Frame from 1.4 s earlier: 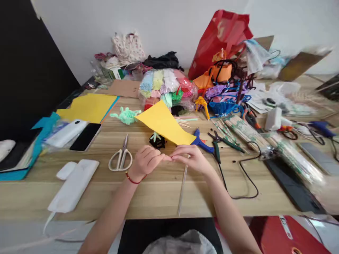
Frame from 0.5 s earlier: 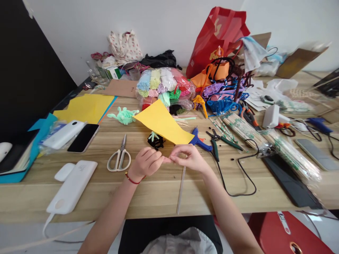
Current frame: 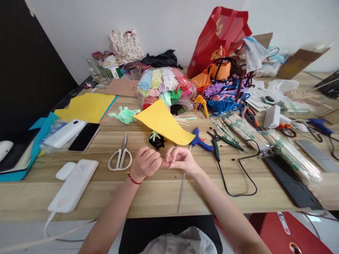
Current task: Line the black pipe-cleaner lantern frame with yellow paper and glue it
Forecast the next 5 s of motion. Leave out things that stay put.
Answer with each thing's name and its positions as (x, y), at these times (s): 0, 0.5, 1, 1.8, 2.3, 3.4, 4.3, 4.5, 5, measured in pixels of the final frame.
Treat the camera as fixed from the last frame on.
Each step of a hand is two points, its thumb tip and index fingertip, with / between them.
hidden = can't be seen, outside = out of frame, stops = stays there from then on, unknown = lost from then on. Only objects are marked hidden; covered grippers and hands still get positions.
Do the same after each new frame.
yellow paper sheet: (163, 122) (163, 122) (163, 122) (163, 122) (163, 122) (175, 116) (174, 133) (182, 128) (170, 131)
black pipe-cleaner lantern frame with green top: (156, 140) (156, 140) (156, 140) (156, 140) (156, 140) (156, 140) (130, 134) (126, 132) (154, 139)
left hand: (163, 157)/(161, 163) (166, 163)/(165, 166) (167, 163)/(165, 166) (166, 157)/(162, 161) (167, 155)/(160, 158) (147, 136)/(144, 131) (128, 126)/(131, 125) (118, 128)/(124, 124) (148, 132)/(152, 128)
right hand: (169, 170)/(173, 164) (171, 173)/(179, 168) (170, 173)/(179, 168) (171, 165)/(176, 165) (171, 161)/(174, 162) (206, 133)/(209, 133) (207, 132)/(212, 130) (207, 133)/(212, 129) (178, 140)/(179, 135)

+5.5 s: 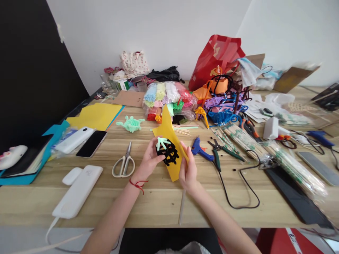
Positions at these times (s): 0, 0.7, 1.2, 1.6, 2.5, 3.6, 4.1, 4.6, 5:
yellow paper sheet: (171, 141) (162, 166) (159, 162) (152, 150) (111, 154) (100, 156) (166, 163) (165, 166) (165, 166)
black pipe-cleaner lantern frame with green top: (167, 152) (157, 146) (203, 164) (210, 171) (211, 171) (211, 171) (211, 171) (188, 164) (156, 186)
left hand: (166, 156)/(161, 138) (158, 145)/(159, 139) (166, 194)/(168, 170) (143, 175)/(148, 167) (112, 178)/(110, 173) (105, 184)/(105, 177) (152, 191)/(168, 180) (154, 201)/(149, 176) (148, 200)/(134, 173)
right hand: (181, 161)/(184, 148) (187, 156)/(196, 148) (199, 168)/(210, 158) (211, 174)/(222, 165) (156, 155)/(155, 150) (155, 160)/(155, 148) (217, 178)/(219, 164) (191, 177)/(192, 168) (164, 194)/(163, 177)

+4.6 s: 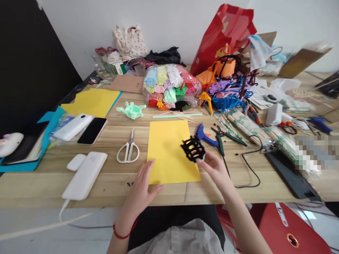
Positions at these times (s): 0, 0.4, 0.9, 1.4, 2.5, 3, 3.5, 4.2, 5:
yellow paper sheet: (171, 151) (171, 151) (171, 151) (171, 151) (171, 151) (174, 148) (165, 144) (168, 143) (168, 144)
black pipe-cleaner lantern frame with green top: (193, 149) (161, 169) (159, 173) (158, 174) (157, 172) (163, 160) (167, 152) (172, 149) (171, 150)
left hand: (159, 183)/(154, 161) (153, 183)/(139, 158) (151, 181)/(150, 173) (148, 181)/(149, 174) (148, 181)/(144, 170) (147, 177)/(153, 173) (156, 156)/(155, 156) (161, 147)/(160, 148) (160, 147)/(163, 148)
right hand: (196, 160)/(196, 153) (169, 177)/(167, 162) (169, 180)/(164, 163) (168, 180)/(163, 166) (167, 179)/(163, 165) (168, 165)/(168, 158) (173, 158)/(172, 154) (172, 162)/(174, 148) (171, 163)/(173, 148)

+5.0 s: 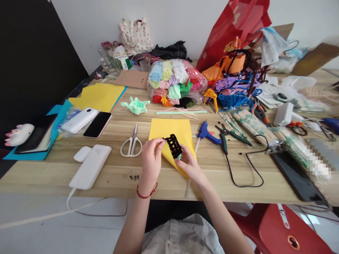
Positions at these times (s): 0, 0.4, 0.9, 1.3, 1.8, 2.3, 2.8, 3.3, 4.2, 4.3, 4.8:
yellow paper sheet: (171, 139) (172, 140) (173, 141) (172, 142) (172, 140) (172, 139) (181, 146) (181, 144) (186, 150) stops
black pipe-cleaner lantern frame with green top: (174, 146) (174, 146) (169, 143) (168, 142) (169, 143) (164, 143) (131, 129) (129, 124) stops
left hand: (163, 142)/(165, 143) (164, 142)/(168, 142) (157, 143)/(162, 141) (157, 144)/(162, 142) (156, 146)/(162, 144) (155, 145)/(157, 140) (138, 135)/(129, 127) (192, 161)/(191, 163) (199, 162)/(203, 159) (199, 163)/(203, 160) (200, 164)/(205, 164)
right hand: (173, 159)/(175, 145) (173, 160)/(176, 146) (174, 157)/(175, 155) (171, 155)/(171, 157) (174, 155)/(172, 157) (176, 156)/(174, 157) (204, 167)/(202, 167) (198, 168)/(195, 169) (203, 163)/(205, 163) (203, 163)/(205, 163) (206, 164)/(212, 164)

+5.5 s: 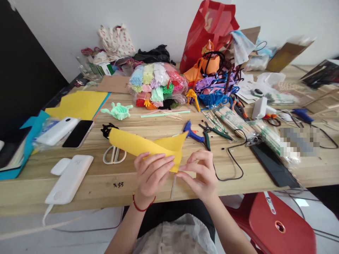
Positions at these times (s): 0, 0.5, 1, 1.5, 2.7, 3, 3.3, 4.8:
yellow paper sheet: (151, 146) (150, 148) (155, 151) (154, 151) (154, 151) (157, 149) (159, 149) (168, 154)
left hand: (169, 165)/(174, 165) (178, 170)/(181, 163) (183, 161)/(179, 160) (179, 159)/(178, 163) (180, 158)/(179, 158) (191, 181)/(189, 164) (190, 181)/(191, 164) (190, 193)/(187, 166)
right hand: (180, 172)/(181, 169) (183, 158)/(183, 163) (186, 164)/(188, 169) (186, 161)/(186, 164) (190, 159)/(187, 162) (192, 159)/(190, 163) (194, 160)/(192, 165) (201, 165)/(201, 165)

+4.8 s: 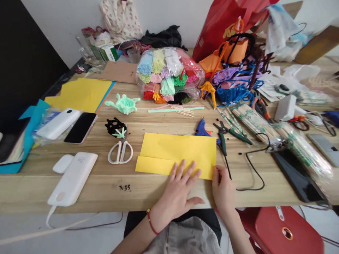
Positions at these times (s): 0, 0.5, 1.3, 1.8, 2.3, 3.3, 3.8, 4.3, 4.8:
yellow paper sheet: (177, 155) (178, 147) (166, 140) (172, 143) (174, 148) (174, 152) (178, 153) (177, 155) (179, 159)
left hand: (202, 202)/(200, 171) (164, 182)/(170, 175) (167, 152)/(166, 152) (145, 152)/(138, 148) (144, 157)/(138, 153) (142, 163)/(134, 158) (147, 163)/(139, 161) (192, 192)/(194, 173) (167, 180)/(174, 175)
right hand: (215, 170)/(213, 169) (220, 163)/(216, 164) (217, 163)/(213, 165) (220, 162)/(216, 162) (217, 162)/(214, 162) (219, 160)/(215, 161) (220, 160)/(218, 161) (216, 163)/(214, 165) (218, 164)/(217, 166)

